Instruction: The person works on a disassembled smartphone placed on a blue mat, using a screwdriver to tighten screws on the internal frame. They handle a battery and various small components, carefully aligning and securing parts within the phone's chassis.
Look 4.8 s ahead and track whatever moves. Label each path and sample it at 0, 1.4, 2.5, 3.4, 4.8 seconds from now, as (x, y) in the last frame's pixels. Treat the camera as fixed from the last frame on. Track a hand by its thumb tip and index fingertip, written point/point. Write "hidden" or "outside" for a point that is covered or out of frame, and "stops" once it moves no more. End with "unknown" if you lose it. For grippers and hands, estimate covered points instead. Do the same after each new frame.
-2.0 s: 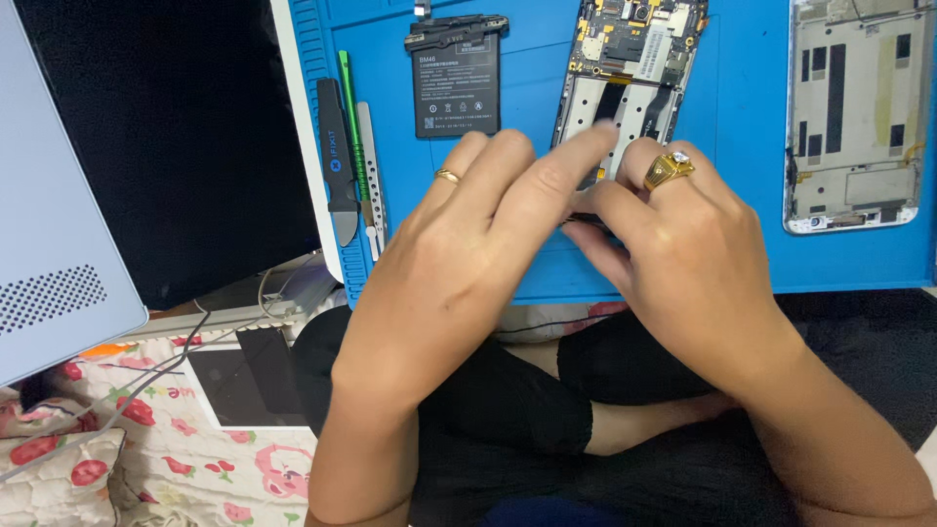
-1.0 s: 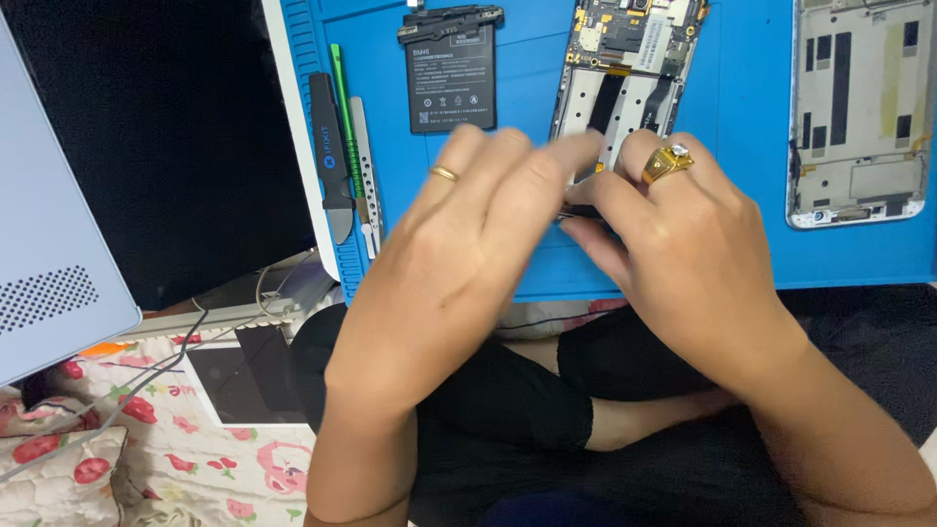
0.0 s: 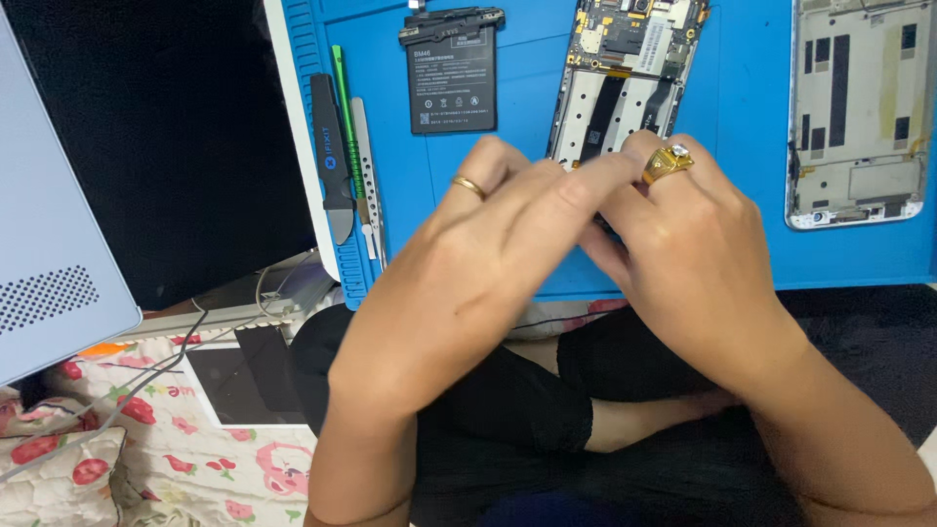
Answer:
gold precision screwdriver: hidden hidden hidden (544, 176) (539, 74)
left hand: (585, 226)/(643, 150) (556, 228)/(627, 164) (550, 194)/(587, 110) (562, 205)/(530, 182) (541, 145)/(527, 128)
right hand: (576, 204)/(609, 195) (579, 212)/(604, 182) (616, 233)/(612, 206) (592, 233)/(606, 204) (580, 237)/(593, 207)

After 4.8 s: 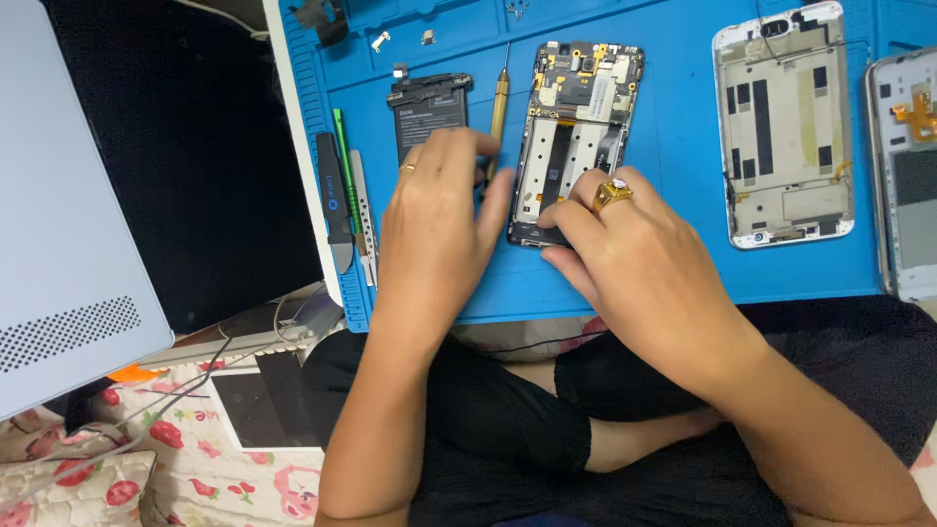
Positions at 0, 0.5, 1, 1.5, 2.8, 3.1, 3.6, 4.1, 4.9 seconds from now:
gold precision screwdriver: (498, 117) (462, 139) (434, 142) outside (466, 119) (450, 149) (455, 151) (464, 155) (466, 161)
left hand: (505, 175)/(491, 161) (441, 178)/(423, 184) (457, 158)/(444, 150) outside (468, 122)/(459, 104) (456, 153)/(445, 134) (460, 158)/(454, 134) (469, 163)/(463, 138) (478, 168)/(464, 144)
right hand: (550, 253)/(558, 226) (566, 245)/(562, 219) (628, 181)/(608, 163) (617, 189)/(602, 167) (584, 168)/(604, 136) (577, 169)/(576, 155) (544, 194)/(559, 175) (555, 182)/(574, 191) (549, 201)/(569, 169)

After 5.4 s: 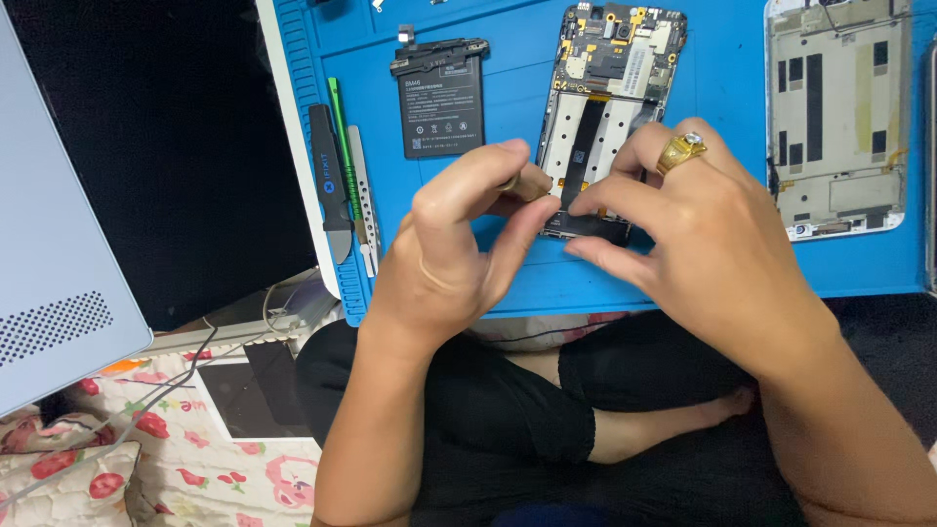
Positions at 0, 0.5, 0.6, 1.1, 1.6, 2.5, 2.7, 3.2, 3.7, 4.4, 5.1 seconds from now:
gold precision screwdriver: (520, 187) (549, 199) hidden hidden hidden hidden hidden hidden hidden (529, 175) (518, 180)
left hand: (545, 211)/(507, 156) (563, 214)/(537, 173) (568, 212)/(557, 176) (574, 208)/(569, 188) (578, 219)/(589, 187) (561, 225)/(593, 203) (573, 209)/(572, 181) (573, 216)/(587, 182) (577, 217)/(576, 158) (574, 211)/(489, 127) (561, 200)/(458, 126)
right hand: (570, 245)/(583, 208) (571, 244)/(589, 211) (569, 240)/(591, 210) (567, 238)/(593, 204) (572, 236)/(603, 193) (574, 238)/(602, 203) (571, 237)/(595, 210) (572, 231)/(590, 207) (569, 236)/(598, 219) (605, 253)/(612, 208) (583, 228)/(609, 225)

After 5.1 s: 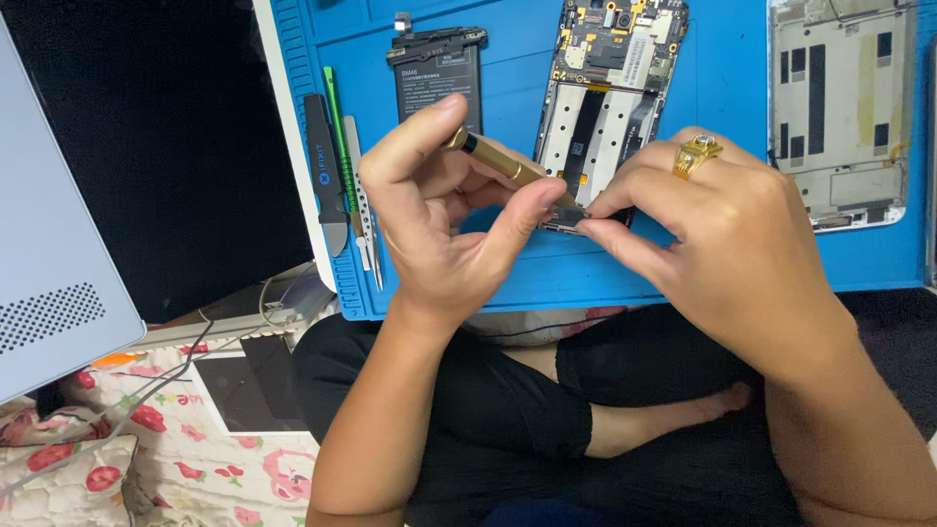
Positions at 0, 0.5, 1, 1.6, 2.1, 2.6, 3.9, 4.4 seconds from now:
gold precision screwdriver: (512, 170) (515, 165) (572, 205) hidden hidden hidden outside (507, 130)
left hand: (556, 191)/(451, 114) (555, 188)/(449, 111) (596, 215)/(563, 176) (612, 218)/(633, 213) (610, 209)/(634, 212) (615, 210)/(632, 198) outside (522, 140)/(459, 93)
right hand: (579, 220)/(605, 217) (648, 254)/(643, 183) (623, 259)/(642, 201) (599, 237)/(615, 213) (593, 233)/(623, 212) (593, 229)/(623, 215) (592, 250)/(602, 213) (599, 170)/(614, 142)

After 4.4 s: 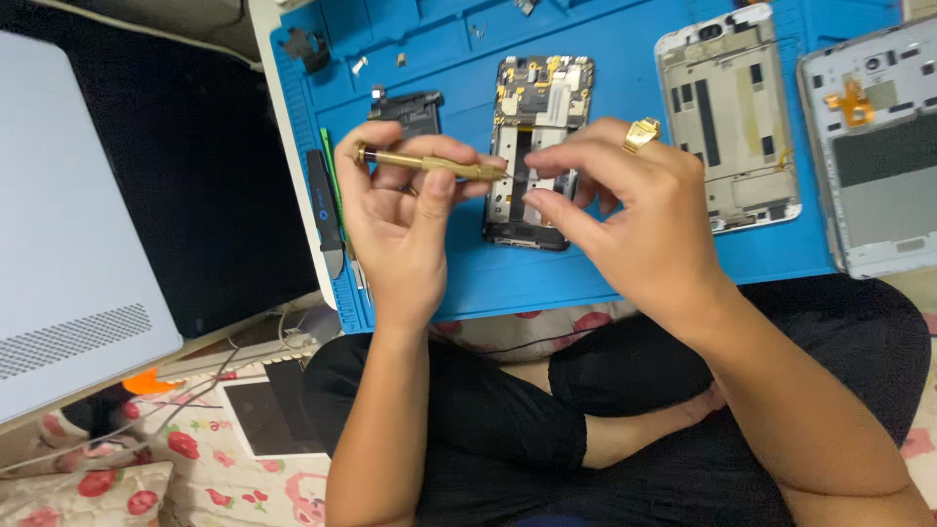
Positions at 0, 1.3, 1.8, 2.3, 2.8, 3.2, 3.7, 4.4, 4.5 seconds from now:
gold precision screwdriver: (436, 164) (424, 177) (423, 180) (466, 210) hidden hidden hidden hidden hidden
left hand: (444, 170)/(401, 140) (434, 182)/(392, 143) (437, 190)/(391, 134) (491, 218)/(464, 177) (508, 217)/(491, 186) (484, 222)/(518, 193) (475, 216)/(504, 193) (492, 219)/(518, 192) (486, 220)/(507, 193)
right hand: (529, 190)/(534, 167) (521, 196)/(540, 205) (521, 193)/(538, 201) (526, 254)/(523, 218) (522, 248)/(533, 224) (522, 239)/(548, 216) (528, 242)/(562, 207) (527, 246)/(543, 213) (528, 247)/(541, 218)

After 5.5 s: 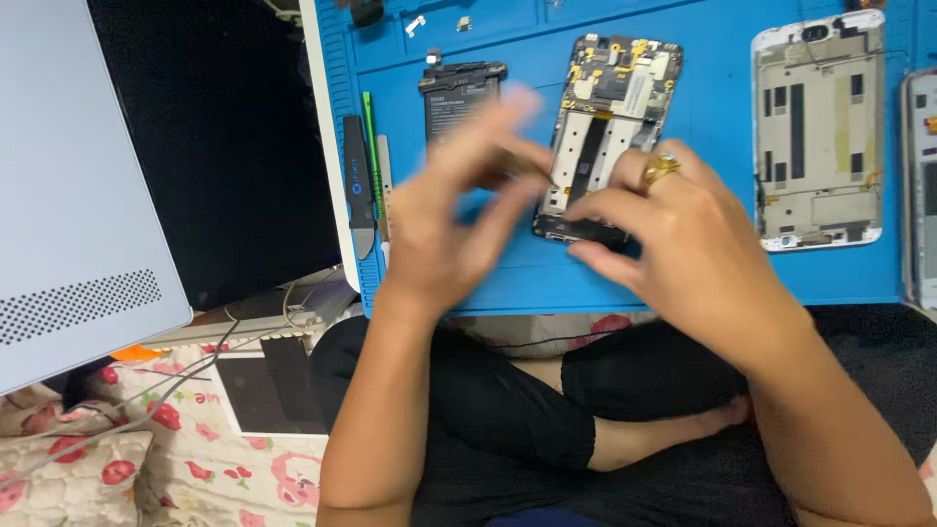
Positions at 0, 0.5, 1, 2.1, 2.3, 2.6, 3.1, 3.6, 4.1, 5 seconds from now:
gold precision screwdriver: (515, 164) hidden hidden (515, 139) (518, 138) (520, 140) (519, 142) (525, 149) (531, 157) (540, 168)
left hand: (538, 177)/(522, 106) outside outside (529, 152)/(452, 59) (532, 157)/(463, 60) (532, 157)/(460, 62) (528, 156)/(458, 63) (531, 159)/(474, 77) (534, 172)/(480, 94) (544, 185)/(494, 118)
right hand: (575, 251)/(575, 212) (572, 250)/(568, 213) (570, 251)/(571, 216) (594, 186)/(600, 164) (595, 181)/(608, 176) (601, 177)/(610, 180) (600, 180)/(613, 181) (602, 174)/(611, 177) (616, 168)/(617, 175) (615, 171)/(619, 172)

